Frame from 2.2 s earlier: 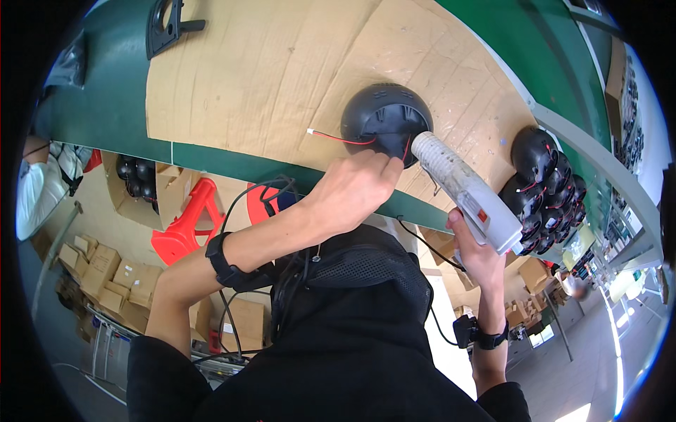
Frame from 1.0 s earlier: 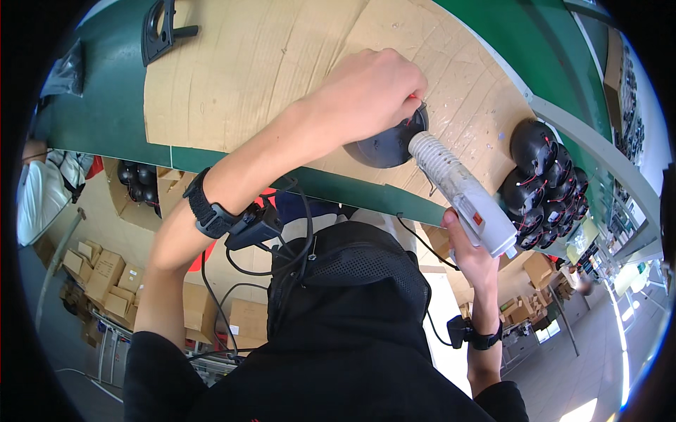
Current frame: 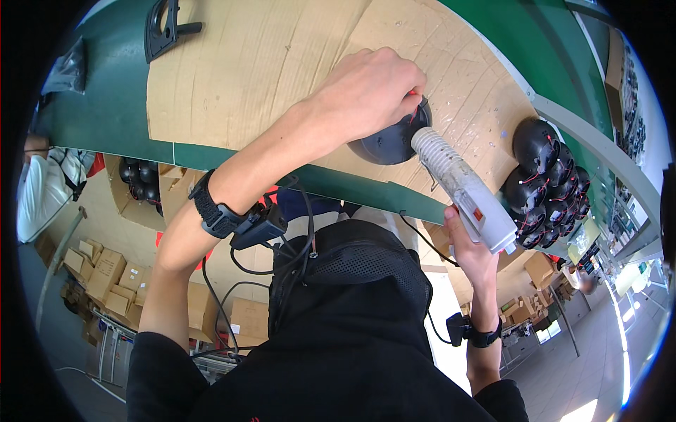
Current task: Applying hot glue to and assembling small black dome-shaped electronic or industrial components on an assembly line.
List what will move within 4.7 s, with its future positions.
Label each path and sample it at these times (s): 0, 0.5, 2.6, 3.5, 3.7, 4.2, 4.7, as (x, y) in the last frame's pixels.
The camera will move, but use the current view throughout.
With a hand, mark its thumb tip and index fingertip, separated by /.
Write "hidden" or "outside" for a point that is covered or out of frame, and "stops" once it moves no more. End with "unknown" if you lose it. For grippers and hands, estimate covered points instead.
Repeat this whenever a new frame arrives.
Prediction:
white hot glue gun: (467, 192) (470, 194) (454, 197) (455, 181) stops
left hand: (412, 98)/(410, 94) (411, 98)/(408, 94) (351, 172)/(347, 163) (343, 201)/(354, 179) (342, 201)/(353, 179) (342, 190)/(345, 175) (351, 104)/(348, 99)
right hand: (447, 210)/(451, 207) (448, 214)/(452, 203) (433, 219)/(432, 208) (441, 207)/(443, 187) (441, 208)/(443, 189) (440, 207)/(443, 188) (437, 209)/(440, 192)

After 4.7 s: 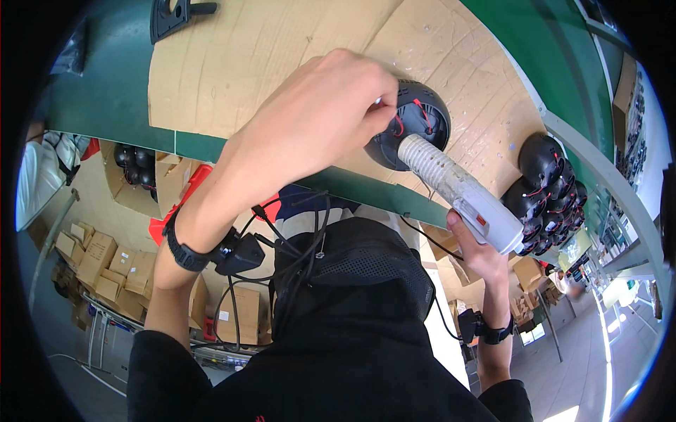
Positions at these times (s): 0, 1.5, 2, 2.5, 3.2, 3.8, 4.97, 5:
black dome housing with red wires: (408, 124) (407, 125) (406, 126) (400, 126) (404, 125) (430, 73) (527, 295) (527, 290)
white hot glue gun: (464, 195) (464, 201) (462, 206) (482, 207) (501, 207) (478, 212) (478, 192) (478, 192)
left hand: (379, 109)/(375, 102) (374, 113)/(367, 105) (332, 147)/(337, 141) (349, 159)/(365, 83) (373, 163)/(388, 75) (369, 109)/(410, 12) (509, 291)/(540, 274) (513, 290)/(540, 272)
right hand: (448, 218)/(451, 202) (447, 224)/(449, 210) (441, 227)/(436, 215) (472, 228)/(456, 222) (485, 207)/(482, 203) (467, 210)/(465, 198) (418, 271)/(412, 268) (414, 275)/(408, 271)

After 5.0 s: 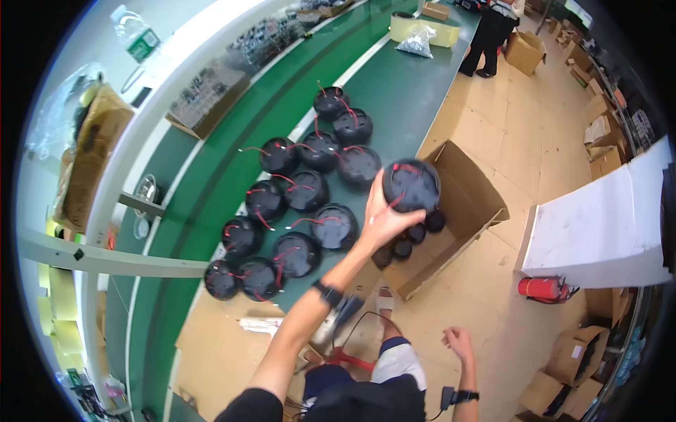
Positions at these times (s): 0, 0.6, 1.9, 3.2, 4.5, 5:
black dome housing with red wires: (411, 187) (399, 135) hidden (390, 142) stops
left hand: (421, 216)/(380, 168) (417, 140)/(372, 145) (276, 402)/(281, 403) (254, 402)/(260, 409) stops
right hand: (445, 330)/(441, 334) (462, 369)/(456, 374) (283, 323)/(288, 321) (290, 328)/(309, 333) (288, 330)/(307, 334) (292, 325)/(301, 323)

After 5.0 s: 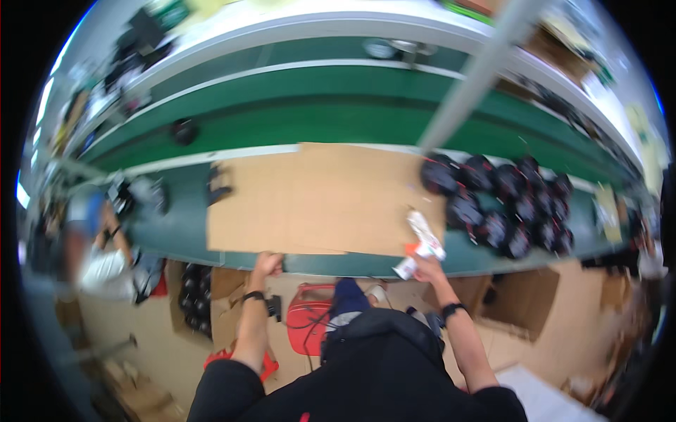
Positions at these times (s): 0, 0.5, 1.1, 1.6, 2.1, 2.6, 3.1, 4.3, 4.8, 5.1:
white hot glue gun: (425, 241) (436, 241) (448, 253) (439, 248) (372, 241) (358, 238) (358, 233) stops
black dome housing with red wires: (185, 131) (185, 131) (201, 125) (233, 123) (288, 199) (283, 196) (287, 202) (286, 202) (282, 202) (287, 205)
left hand: (281, 255)/(279, 264) (273, 240)/(276, 246) (214, 143)/(189, 142) (252, 155)/(241, 119) (301, 230)/(310, 195) (306, 229)/(307, 226) (305, 246)/(312, 238) (305, 245)/(311, 238) (312, 205)/(314, 201) (319, 202)/(320, 200)
right hand: (409, 249)/(411, 255) (424, 254)/(425, 263) (435, 262)/(436, 260) (424, 261)/(431, 252) (364, 255)/(368, 249) (349, 253)/(354, 251) (351, 247)/(354, 247) (345, 240)/(353, 239) (349, 247)/(355, 242) (347, 247)/(353, 241)

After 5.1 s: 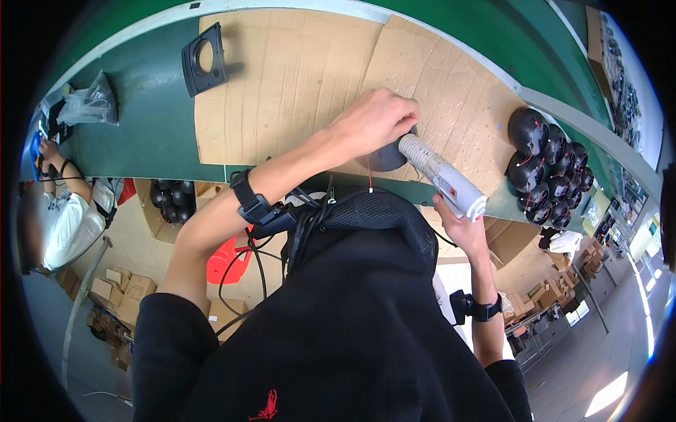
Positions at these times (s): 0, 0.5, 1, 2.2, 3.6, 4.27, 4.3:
white hot glue gun: (444, 178) (444, 179) (448, 187) (439, 185) (430, 175) stops
left hand: (410, 122)/(410, 117) (410, 122)/(409, 117) (403, 119)/(405, 113) (360, 187)/(371, 176) (369, 196)/(371, 189) (386, 131)/(391, 125) (388, 130)/(392, 124)

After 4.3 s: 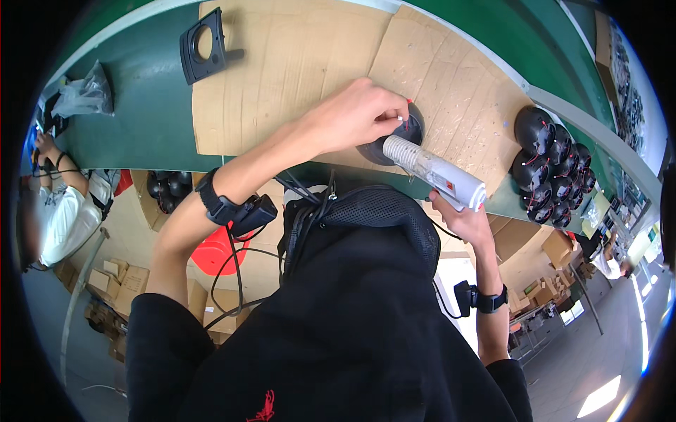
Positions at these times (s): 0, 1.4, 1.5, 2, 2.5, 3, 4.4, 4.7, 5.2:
white hot glue gun: (436, 173) (440, 185) (440, 183) (472, 195) (491, 178) (482, 204) (462, 150) stops
black dome housing with red wires: (391, 132) (391, 133) (391, 131) (390, 130) (384, 130) (407, 123) (506, 99) stops
left hand: (396, 123)/(400, 117) (394, 119)/(397, 114) (389, 122)/(394, 117) (326, 132)/(341, 108) (339, 136)/(357, 95) (377, 151)/(399, 81) unknown
right hand: (431, 194)/(433, 187) (432, 206)/(430, 196) (431, 203)/(429, 195) (453, 210)/(451, 189) (474, 178)/(471, 181) (470, 202)/(465, 194) (409, 254)/(406, 253) (446, 252)/(444, 249) (546, 183)/(564, 177)

